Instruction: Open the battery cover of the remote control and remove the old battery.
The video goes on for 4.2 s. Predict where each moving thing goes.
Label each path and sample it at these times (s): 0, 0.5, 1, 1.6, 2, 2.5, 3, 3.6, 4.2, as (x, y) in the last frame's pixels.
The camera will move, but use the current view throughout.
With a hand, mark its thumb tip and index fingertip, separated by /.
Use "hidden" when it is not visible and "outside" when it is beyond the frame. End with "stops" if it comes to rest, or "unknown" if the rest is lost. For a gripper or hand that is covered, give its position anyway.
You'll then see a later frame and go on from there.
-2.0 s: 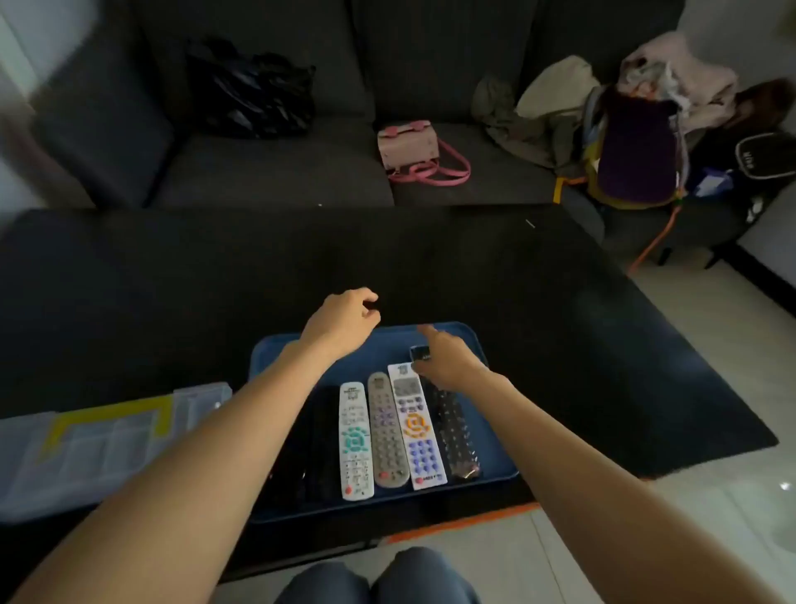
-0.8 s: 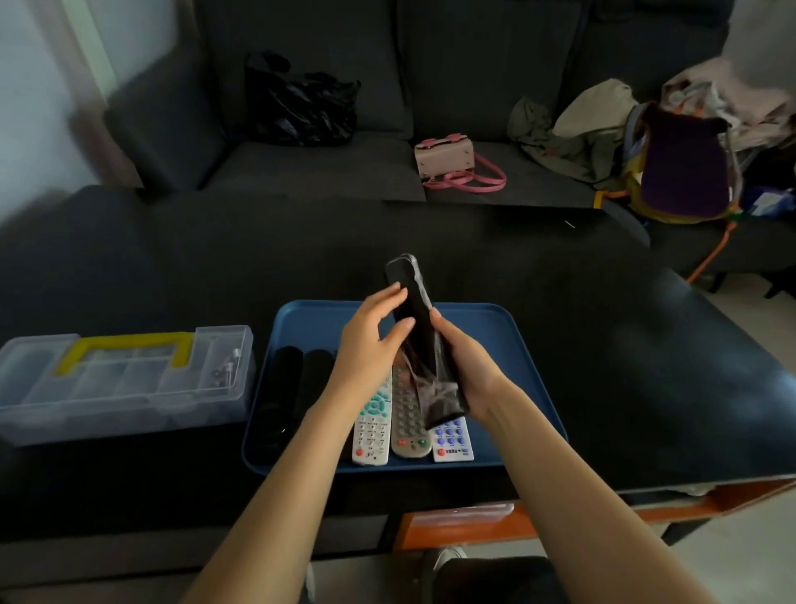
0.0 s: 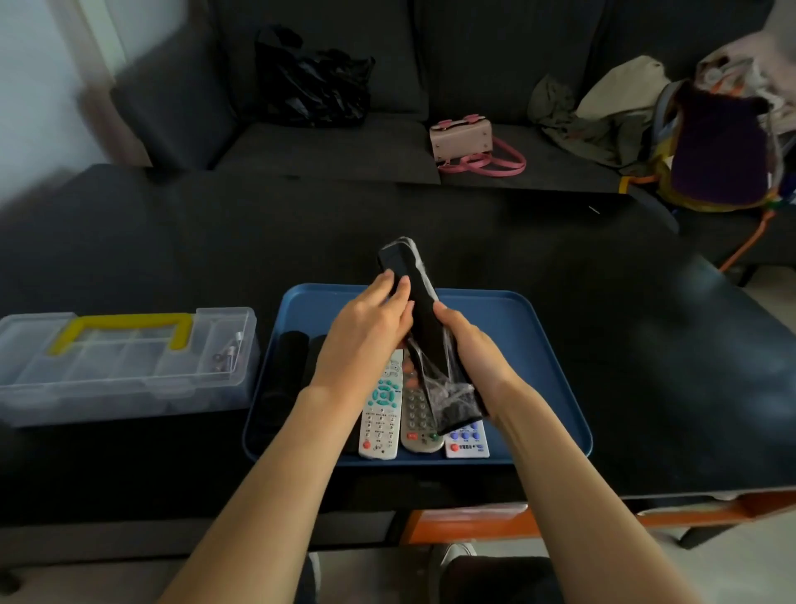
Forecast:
black remote in plastic wrap: (430, 336) (426, 338) (430, 334) (422, 338) (422, 338) (416, 341) (415, 339) (417, 341) (415, 348)
black battery cover: (403, 266) (400, 270) (365, 305) hidden hidden hidden hidden hidden hidden
purple battery: hidden hidden (415, 277) (400, 276) (397, 274) (392, 272) (393, 277) (388, 279) (379, 293)
purple battery: hidden hidden (424, 276) (407, 276) (403, 277) (399, 279) (399, 278) (396, 277) (387, 293)
left hand: (408, 309)/(401, 289) (402, 296)/(406, 269) (344, 286)/(350, 286) (403, 285)/(396, 252) (398, 292)/(393, 278) (392, 303)/(391, 280) (396, 292)/(391, 269) (396, 288)/(388, 260) (377, 268)/(376, 267)
right hand: (433, 303)/(409, 332) (425, 301)/(400, 325) (441, 304)/(405, 309) (421, 298)/(403, 304) (415, 295)/(399, 309) (413, 299)/(398, 311) (411, 298)/(395, 306) (412, 297)/(397, 302) (403, 307)/(393, 310)

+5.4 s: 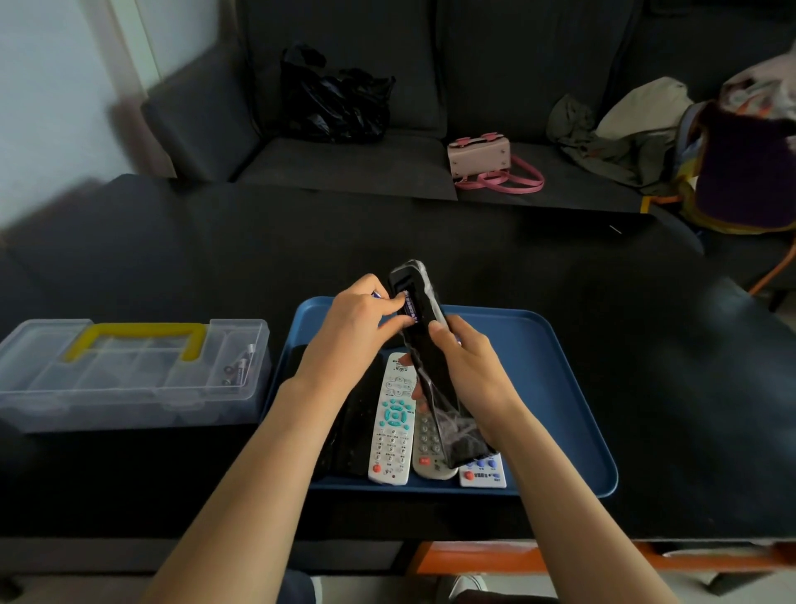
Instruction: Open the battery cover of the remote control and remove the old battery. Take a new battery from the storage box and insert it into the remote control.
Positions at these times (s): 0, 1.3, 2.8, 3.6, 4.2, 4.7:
black remote in plastic wrap: (435, 365) (441, 361) (463, 358) (237, 322) (193, 341) (190, 334)
clear storage box with yellow handle: (132, 372) (132, 372) (132, 372) (132, 372) (118, 386) (118, 383)
purple battery: (378, 296) hidden (399, 331) hidden hidden hidden
purple battery: (410, 308) (417, 303) (406, 325) hidden hidden hidden
left hand: (411, 317)/(409, 290) (413, 311)/(415, 285) (409, 307)/(423, 296) (124, 427)/(129, 339) (12, 387)/(56, 353) (19, 394)/(34, 371)
right hand: (431, 318)/(415, 326) (437, 314)/(419, 325) (462, 321)/(447, 329) (247, 366)/(219, 337) (192, 391)/(196, 353) (178, 390)/(199, 352)

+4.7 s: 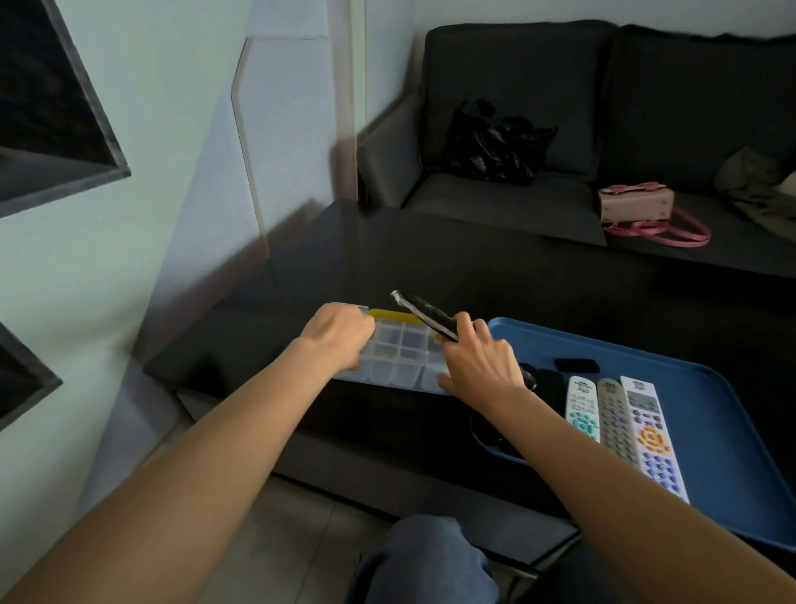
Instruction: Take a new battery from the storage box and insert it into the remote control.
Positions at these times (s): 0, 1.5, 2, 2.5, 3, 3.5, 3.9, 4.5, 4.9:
black remote in plastic wrap: (448, 329) (496, 329) (460, 311) (432, 340) (504, 345) (516, 358) stops
left hand: (350, 347)/(355, 334) (401, 300)/(436, 253) (370, 304)/(371, 299) (347, 323)/(346, 330) (460, 333)/(460, 331) (474, 362)/(475, 348) (480, 346)/(469, 335) (451, 344)/(455, 332) (460, 330)/(458, 335)
right hand: (439, 366)/(448, 342) (476, 356)/(475, 324) (453, 328)/(439, 289) (417, 336)/(440, 287) (504, 329)/(511, 294) (515, 343)/(518, 309) (512, 341)/(517, 304) stops

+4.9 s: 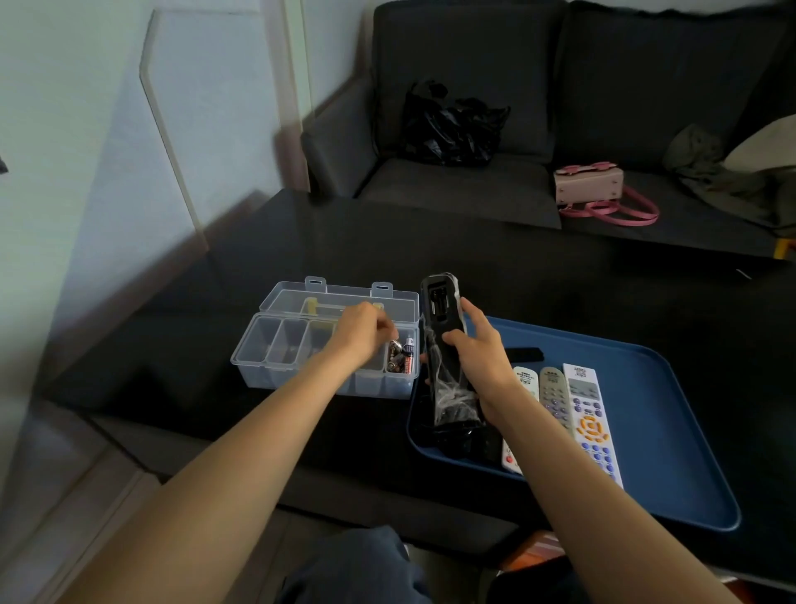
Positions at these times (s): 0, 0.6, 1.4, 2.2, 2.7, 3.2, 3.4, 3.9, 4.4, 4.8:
black remote in plastic wrap: (448, 350) (448, 351) (488, 363) (496, 363) (497, 363) (496, 370) (504, 364) (503, 367) (503, 368) (502, 361)
silver and purple battery: (397, 345) (398, 309) (448, 304) (482, 317) (454, 310) (472, 326) (493, 319) (495, 321) (488, 313) (487, 306)
silver and purple battery: hidden hidden (426, 317) hidden hidden hidden hidden hidden hidden (461, 322)
left hand: (395, 328)/(395, 332) (383, 308)/(395, 314) (450, 302)/(443, 294) (482, 328)/(485, 312) (450, 287)/(456, 287) (485, 321)/(478, 326) (485, 325)/(493, 304) (496, 333)/(496, 314) (488, 322)/(488, 313) (492, 310)/(480, 305)
right hand: (444, 334)/(451, 295) (444, 335)/(451, 296) (484, 346)/(490, 307) (493, 348)/(500, 302) (490, 348)/(500, 301) (489, 354)/(496, 304) (503, 351)/(513, 302) (502, 353)/(511, 305) (499, 354)/(510, 305) (502, 348)/(514, 301)

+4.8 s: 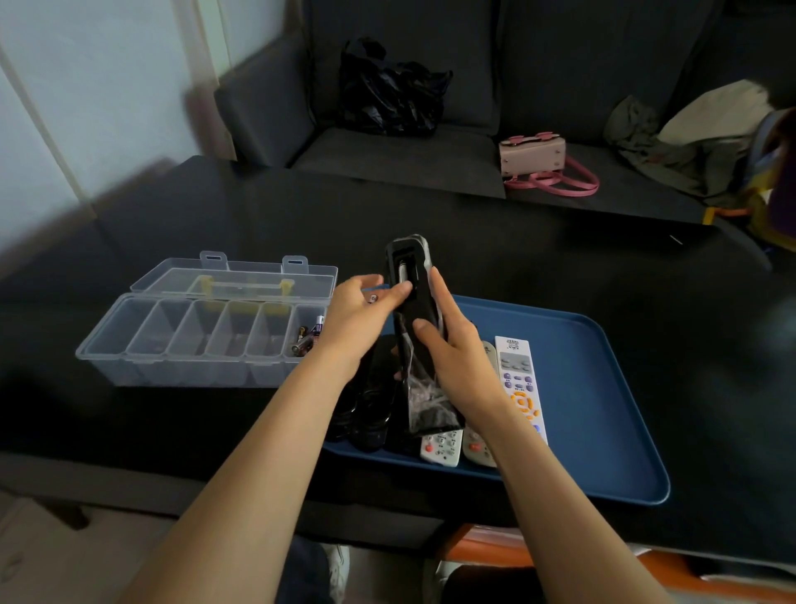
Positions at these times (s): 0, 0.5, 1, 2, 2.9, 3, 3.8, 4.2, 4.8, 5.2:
black remote in plastic wrap: (419, 336) (420, 340) (436, 337) (444, 364) (487, 365) (491, 360) (498, 353) (489, 356) stops
silver and purple battery: (403, 274) (398, 277) (419, 277) hidden hidden (478, 300) (488, 305) (476, 300) stops
silver and purple battery: (373, 294) (378, 283) (384, 271) (423, 277) (477, 293) (485, 296) (497, 305) (483, 298) stops
left hand: (407, 278)/(396, 273) (407, 290)/(414, 289) (390, 278)/(388, 259) (432, 274)/(422, 272) (480, 297)/(479, 284) (459, 275)/(470, 278) (455, 274)/(450, 269) (447, 280)/(461, 275) (459, 287)/(439, 275) (451, 283)/(429, 258)
right hand: (418, 321)/(432, 265) (416, 326)/(426, 262) (433, 319)/(440, 263) (433, 336)/(445, 277) (481, 339)/(498, 285) (487, 336)/(504, 286) (494, 330)/(490, 320) (481, 333)/(482, 312) (481, 333)/(485, 312) (477, 333)/(476, 309)

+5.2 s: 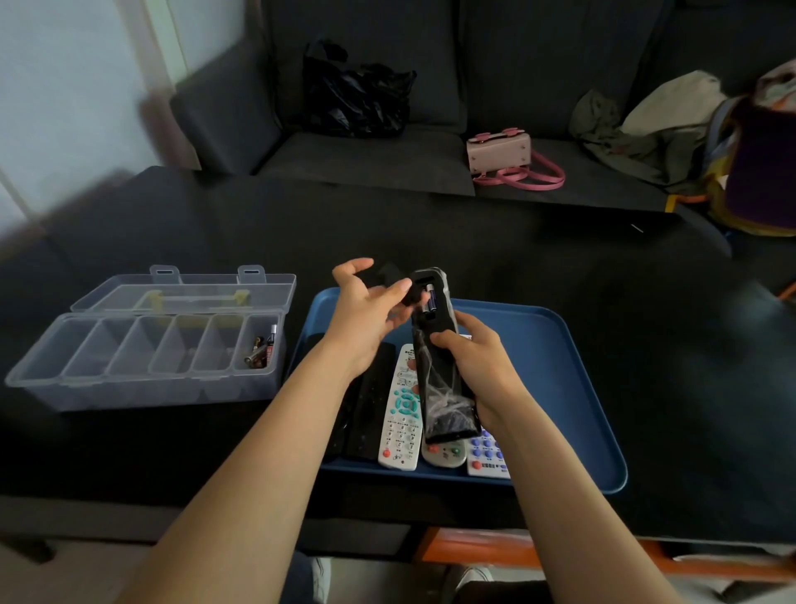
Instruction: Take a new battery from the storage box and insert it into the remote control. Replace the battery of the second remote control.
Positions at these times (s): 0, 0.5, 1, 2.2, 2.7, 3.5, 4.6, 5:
black remote in plastic wrap: (442, 356) (440, 357) (441, 357) (445, 346) (500, 357) (540, 399) (539, 460) (539, 460)
black battery cover: (397, 283) (416, 291) (419, 280) (434, 285) (477, 283) hidden hidden hidden
white remote with orange and blue buttons and black back: (488, 457) (488, 457) (488, 457) (488, 457) (488, 457) (488, 457) (479, 324) (419, 328)
left hand: (402, 284)/(380, 260) (418, 276)/(422, 285) (420, 287)/(420, 264) (425, 291)/(433, 262) (473, 297)/(472, 267) (492, 431)/(476, 344) (448, 287)/(460, 300) (406, 303)/(393, 294)
right hand: (431, 333)/(431, 309) (429, 334)/(429, 311) (429, 333)/(430, 308) (434, 323)/(428, 289) (493, 318)/(481, 285) (504, 369)/(514, 358) (489, 277)/(460, 287) (419, 301)/(409, 294)

